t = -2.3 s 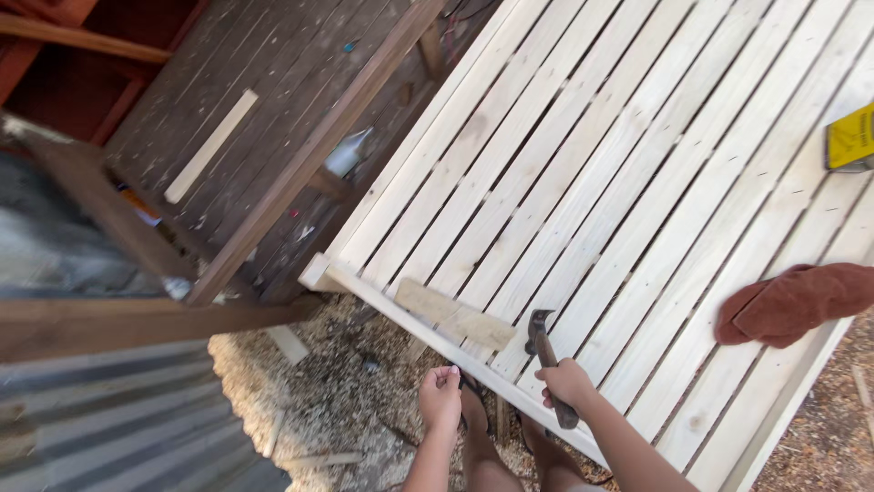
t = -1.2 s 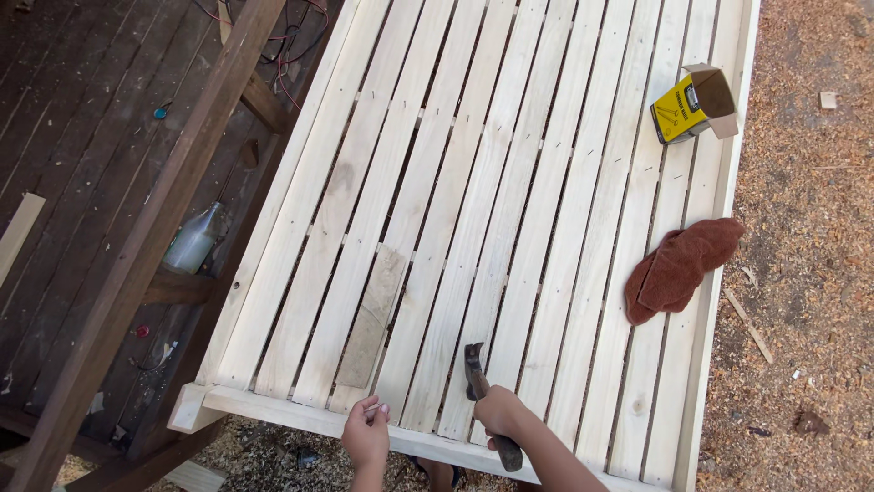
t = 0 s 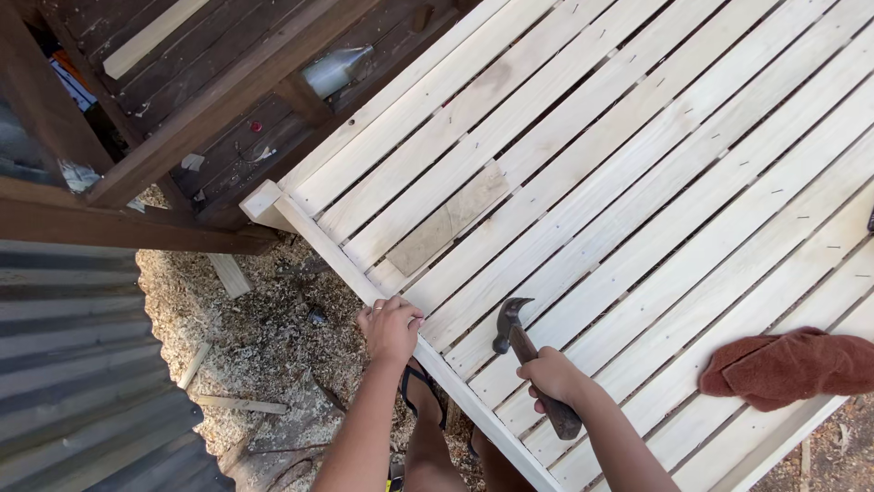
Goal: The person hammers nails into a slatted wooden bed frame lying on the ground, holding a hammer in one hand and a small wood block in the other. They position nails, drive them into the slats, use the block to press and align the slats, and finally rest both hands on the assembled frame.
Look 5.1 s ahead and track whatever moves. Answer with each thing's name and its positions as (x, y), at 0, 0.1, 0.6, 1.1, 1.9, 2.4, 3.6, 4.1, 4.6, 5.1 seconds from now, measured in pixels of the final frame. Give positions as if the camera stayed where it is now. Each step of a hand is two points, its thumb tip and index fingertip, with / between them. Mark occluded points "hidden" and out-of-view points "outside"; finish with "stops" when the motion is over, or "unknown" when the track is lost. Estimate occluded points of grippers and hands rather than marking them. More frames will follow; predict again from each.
claw hammer with wooden handle: (529, 357) (529, 361) (533, 369) (533, 392) (494, 365) (473, 368) (495, 359) (489, 337) (500, 341) (517, 358)
small metal nail: (419, 320) (422, 325) (429, 331) (433, 334) (436, 332) (430, 336) (430, 328) stops
left hand: (419, 323)/(421, 320) (420, 331)/(423, 329) (425, 333)/(426, 333) (430, 337)/(429, 337) (436, 335)/(433, 337) (417, 339)/(424, 340) (373, 298)/(364, 294) (373, 300)/(366, 289) stops
right hand: (521, 369)/(529, 372) (520, 373)/(530, 375) (522, 379)/(532, 384) (526, 417)/(534, 410) (484, 385)/(497, 389) (470, 387)/(482, 387) (489, 379)/(504, 386) (485, 358)/(488, 365) (492, 362)/(492, 366) (495, 369)/(494, 357)

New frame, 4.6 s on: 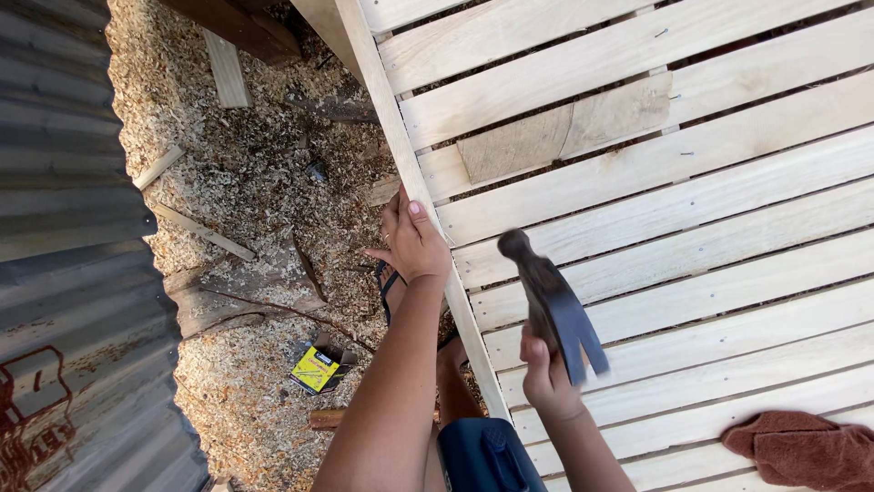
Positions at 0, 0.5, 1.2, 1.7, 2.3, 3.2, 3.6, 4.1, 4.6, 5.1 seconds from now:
claw hammer with wooden handle: (549, 317) (564, 348) (509, 292) (552, 276) (606, 286) (578, 292) (571, 290) (568, 293) (583, 297) (619, 313)
small tapered wood block: (565, 128) (565, 128) (565, 128) (565, 128) (565, 128) (535, 250) (567, 262) (590, 256) (601, 261) (598, 257)
left hand: (410, 200)/(403, 179) (409, 194)/(405, 172) (411, 190)/(407, 168) (416, 200)/(403, 178) (499, 214)/(489, 143) (444, 274)/(438, 247) (470, 290)/(467, 261) (492, 281)/(493, 254) (507, 285)/(510, 269) (517, 280)/(518, 261)
right hand: (532, 339)/(523, 337) (535, 351)/(531, 330) (509, 320)/(521, 323) (540, 295)/(541, 319) (587, 295)/(581, 305) (559, 297)/(555, 318) (552, 298)/(553, 312) (551, 299)/(550, 315) (565, 297)/(559, 316) (617, 311)/(581, 321)

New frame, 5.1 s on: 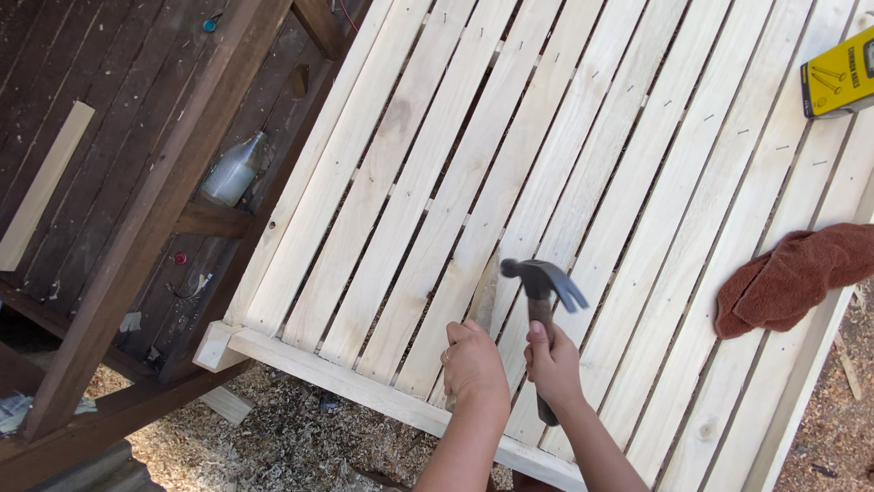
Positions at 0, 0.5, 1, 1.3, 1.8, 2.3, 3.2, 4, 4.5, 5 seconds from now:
claw hammer with wooden handle: (541, 314) (524, 302) (555, 293) (573, 284) (586, 305) (585, 336) (602, 310) (535, 191) (515, 193) (524, 223)
small tapered wood block: (481, 307) (474, 308) (476, 302) (476, 294) (484, 277) (492, 286) (492, 285) (483, 282) stops
left hand: (472, 354)/(460, 343) (472, 351)/(456, 337) (467, 356)/(454, 340) (481, 334)/(466, 315) (497, 296)/(476, 257) (512, 289)/(469, 272) (501, 290)/(481, 263) (491, 288)/(474, 260) stops
right hand: (536, 317)/(530, 340) (521, 300)/(522, 330) (552, 287)/(545, 317) (570, 273)/(559, 304) (581, 299)/(571, 325) (582, 365)/(589, 338) (596, 340)/(593, 326) (533, 222)/(541, 232) (511, 223)/(517, 223) (511, 244)/(523, 246)

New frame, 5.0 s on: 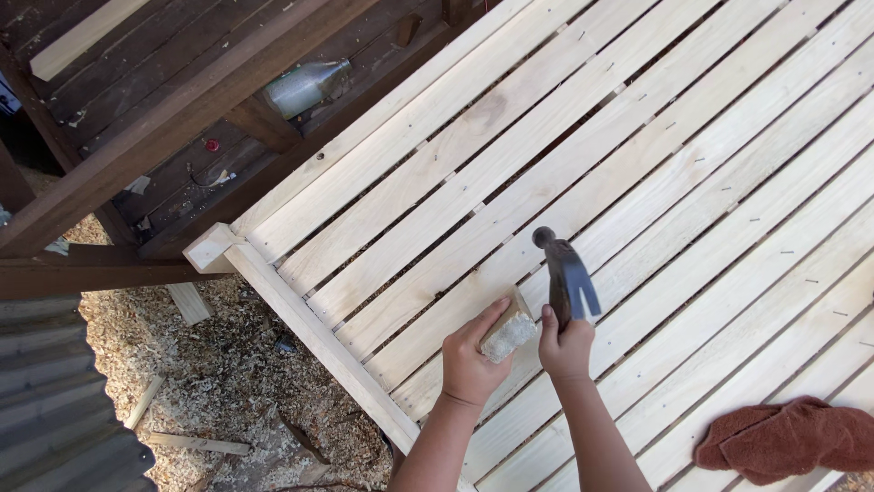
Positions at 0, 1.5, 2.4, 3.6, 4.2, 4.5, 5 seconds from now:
claw hammer with wooden handle: (564, 284) outside outside outside outside (604, 482) outside
small tapered wood block: (507, 328) (445, 334) (494, 379) (574, 406) (574, 394) (575, 389) (584, 384)
left hand: (512, 333)/(504, 296) (444, 322)/(424, 311) (479, 358)/(452, 354) (562, 400)/(547, 366) (568, 399)/(556, 356) (568, 396)/(554, 353) (578, 386)/(561, 343)
right hand: (542, 299)/(551, 305) outside outside outside outside outside outside

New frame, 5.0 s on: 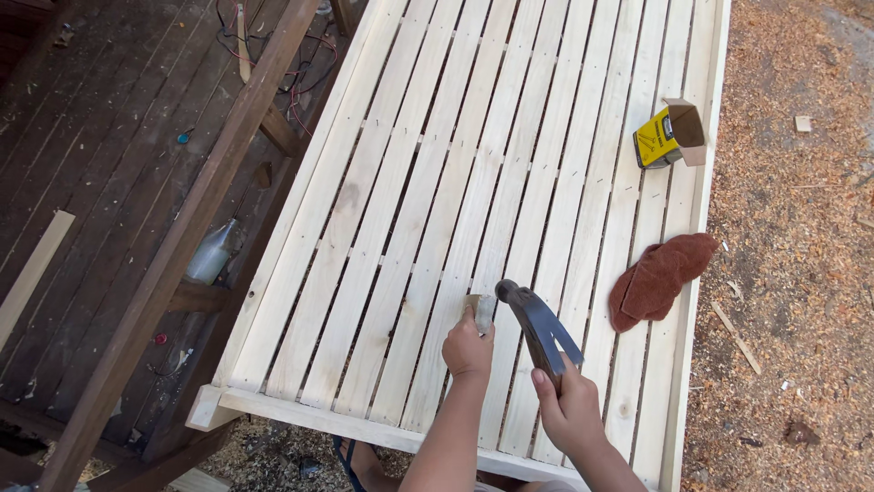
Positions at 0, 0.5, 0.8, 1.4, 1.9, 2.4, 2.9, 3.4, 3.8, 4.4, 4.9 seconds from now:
claw hammer with wooden handle: (545, 348) (552, 380) (530, 350) (463, 341) (461, 310) (452, 369) (536, 359) (499, 340) (509, 349) (501, 326) (469, 335)
small tapered wood block: (479, 310) (477, 309) (478, 322) (478, 322) (478, 322) (478, 322) (478, 322) (478, 322) (483, 334) (397, 309) (370, 315)
left hand: (494, 319)/(469, 300) (484, 319)/(470, 307) (448, 350)/(437, 321) (382, 373)/(380, 356) (325, 395)/(330, 377) (357, 380)/(365, 365) (406, 378)/(415, 360) (394, 374)/(402, 357) (495, 378)/(483, 321) (402, 337)/(383, 307) (370, 341)/(358, 308)
right hand: (534, 364)/(538, 367) (533, 396)/(537, 394) (516, 361)/(519, 362) (435, 364)/(440, 362) (439, 327)/(441, 328) (434, 389)/(439, 391) (501, 373)/(514, 374) (483, 345)/(491, 348) (494, 365)/(494, 369) (483, 345)/(488, 344) (455, 350)/(456, 353)

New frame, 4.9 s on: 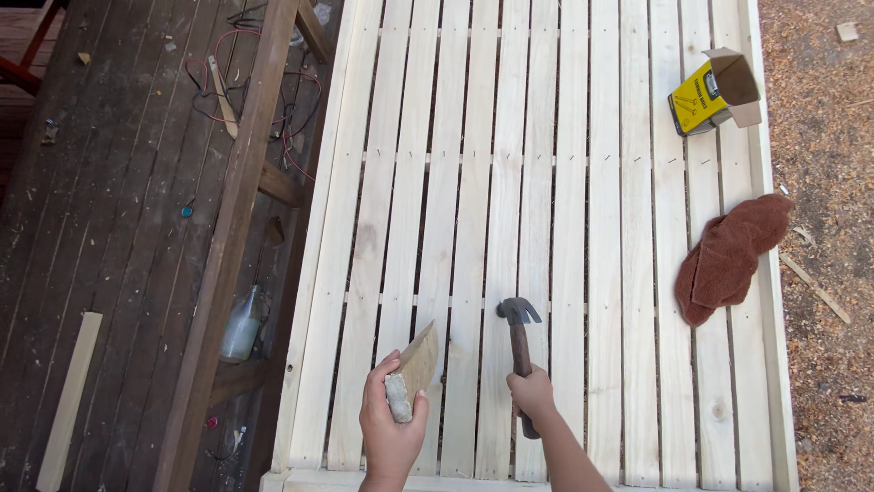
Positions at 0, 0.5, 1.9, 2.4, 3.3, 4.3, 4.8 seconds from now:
claw hammer with wooden handle: (520, 354) (565, 466) (539, 451) (529, 435) (524, 425) (553, 411) (529, 394)
small tapered wood block: (411, 372) (384, 367) (369, 388) (355, 357) (382, 360) (444, 346) (463, 339)
left hand: (417, 393)/(395, 361) (379, 385)/(363, 351) (369, 405)/(345, 380) (360, 377)/(337, 352) (383, 378)/(362, 352) (457, 352)/(433, 329) (486, 346)/(456, 322)
right hand: (508, 374)/(510, 377) (538, 475)/(540, 486) (521, 476)/(529, 480) (512, 461)/(518, 466) (507, 447)/(514, 453) (542, 450)/(546, 447) (530, 424)/(536, 439)

